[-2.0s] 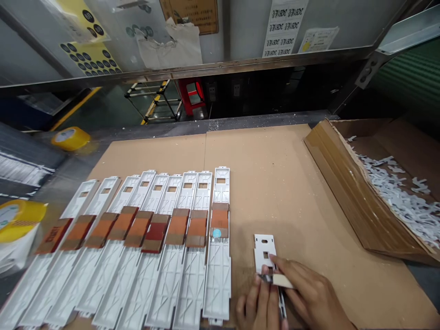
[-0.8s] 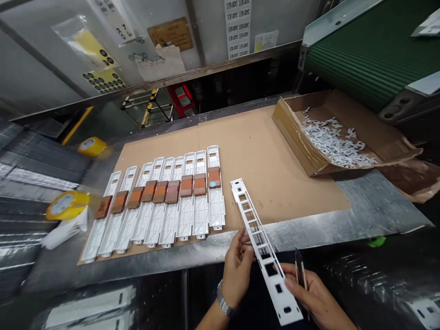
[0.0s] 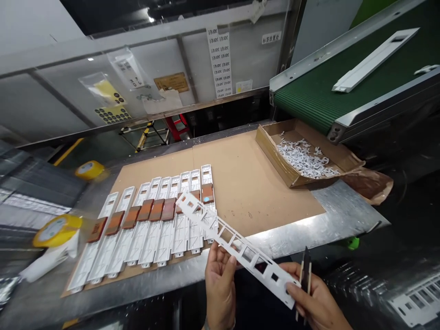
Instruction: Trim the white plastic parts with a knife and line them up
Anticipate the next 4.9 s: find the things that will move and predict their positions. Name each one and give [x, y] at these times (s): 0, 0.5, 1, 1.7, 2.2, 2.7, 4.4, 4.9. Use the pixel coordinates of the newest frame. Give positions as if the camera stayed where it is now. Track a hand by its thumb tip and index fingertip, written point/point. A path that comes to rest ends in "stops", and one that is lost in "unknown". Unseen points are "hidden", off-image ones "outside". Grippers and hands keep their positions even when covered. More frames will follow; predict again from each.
white slotted plastic strip: [237, 247] [261, 281] [242, 230] [246, 229] [246, 225] [246, 226] hidden hidden
trimming knife: [305, 280] [313, 239] [270, 204] [255, 203] [252, 202] [253, 202] [254, 186] [241, 180]
right hand: [287, 281]/[275, 268] [296, 246]/[287, 251] [267, 201]/[262, 199] [254, 204]/[251, 202] [252, 202]/[252, 202] [253, 203]/[252, 202] [249, 193]/[251, 193] [238, 188]/[243, 188]

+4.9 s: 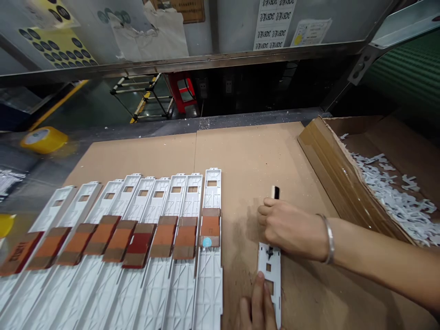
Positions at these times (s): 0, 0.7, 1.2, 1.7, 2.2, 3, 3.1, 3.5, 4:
trimming knife: [273, 220] [295, 269] [284, 258] [284, 258] [296, 274] [293, 279] [293, 279] [293, 279] [311, 265]
right hand: [266, 234]/[278, 239] [284, 262]/[280, 251] [274, 260]/[269, 249] [272, 257]/[271, 250] [295, 277]/[289, 269] [290, 285]/[291, 285] [291, 286]/[291, 285] [291, 283]/[292, 287] [308, 269]/[305, 256]

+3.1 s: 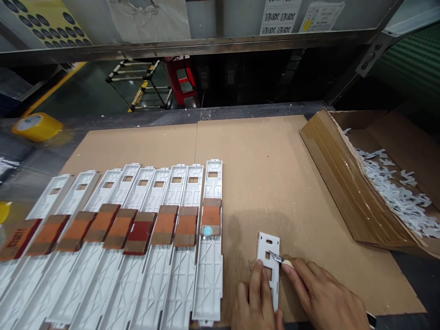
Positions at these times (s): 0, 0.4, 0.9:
trimming knife: [291, 266] [291, 266] [309, 254]
right hand: [289, 273]/[289, 272] [290, 270]/[290, 274] [307, 257]/[303, 245]

